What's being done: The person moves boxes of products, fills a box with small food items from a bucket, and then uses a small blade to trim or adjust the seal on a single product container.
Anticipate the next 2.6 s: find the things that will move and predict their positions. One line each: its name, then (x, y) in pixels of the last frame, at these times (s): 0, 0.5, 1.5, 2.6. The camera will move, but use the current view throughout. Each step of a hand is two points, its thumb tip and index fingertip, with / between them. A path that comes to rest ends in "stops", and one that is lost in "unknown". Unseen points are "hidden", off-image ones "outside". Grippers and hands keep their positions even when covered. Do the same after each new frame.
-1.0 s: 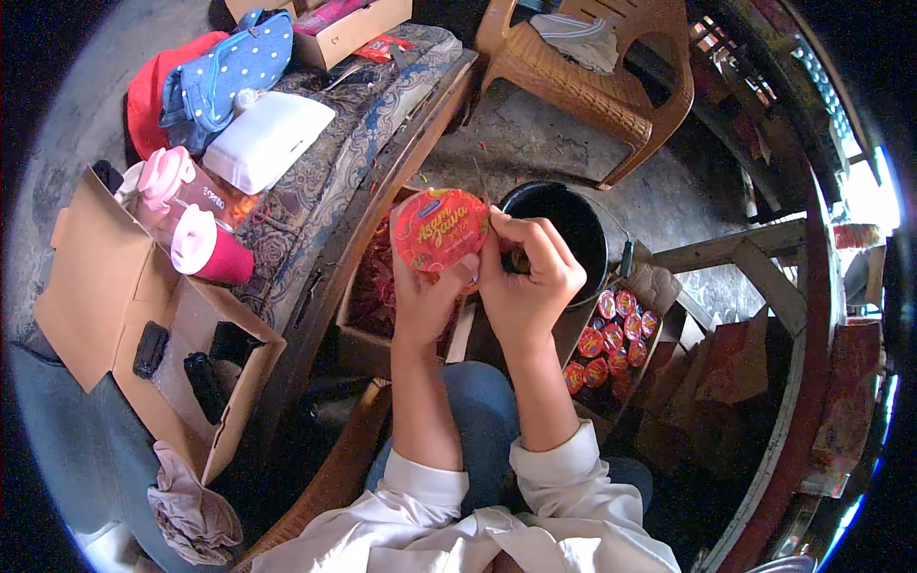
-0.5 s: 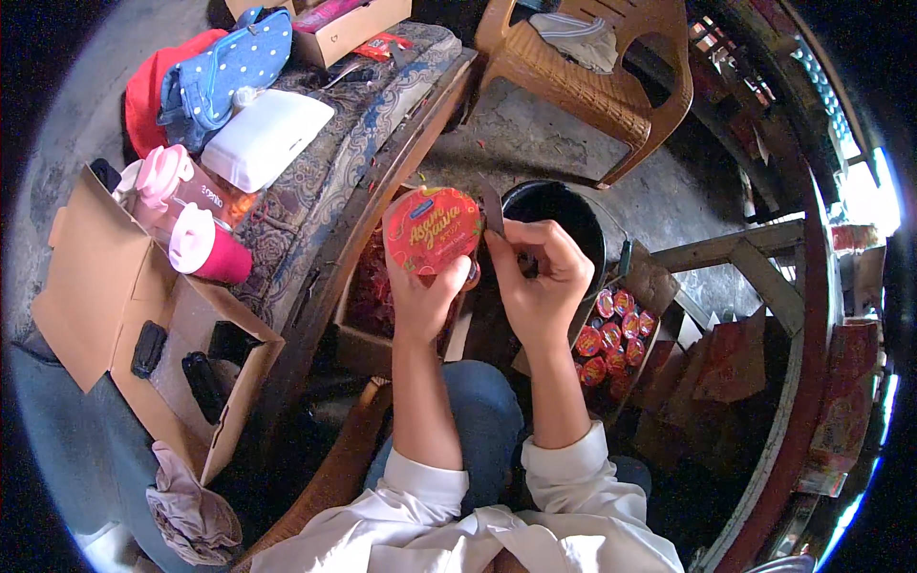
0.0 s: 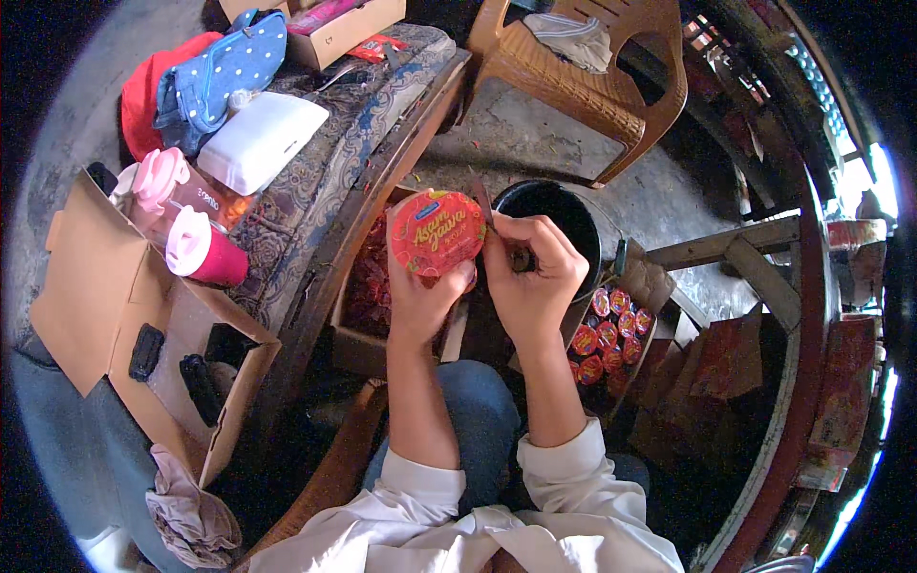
small knife: (496, 221) (496, 214) (499, 220) (524, 222)
left hand: (469, 263)/(425, 200) (489, 278)/(439, 200) (478, 268)/(432, 200) (484, 264)/(432, 195)
right hand: (497, 232)/(500, 221) (500, 227)/(503, 215) (501, 231)/(508, 224) (525, 229)/(532, 226)

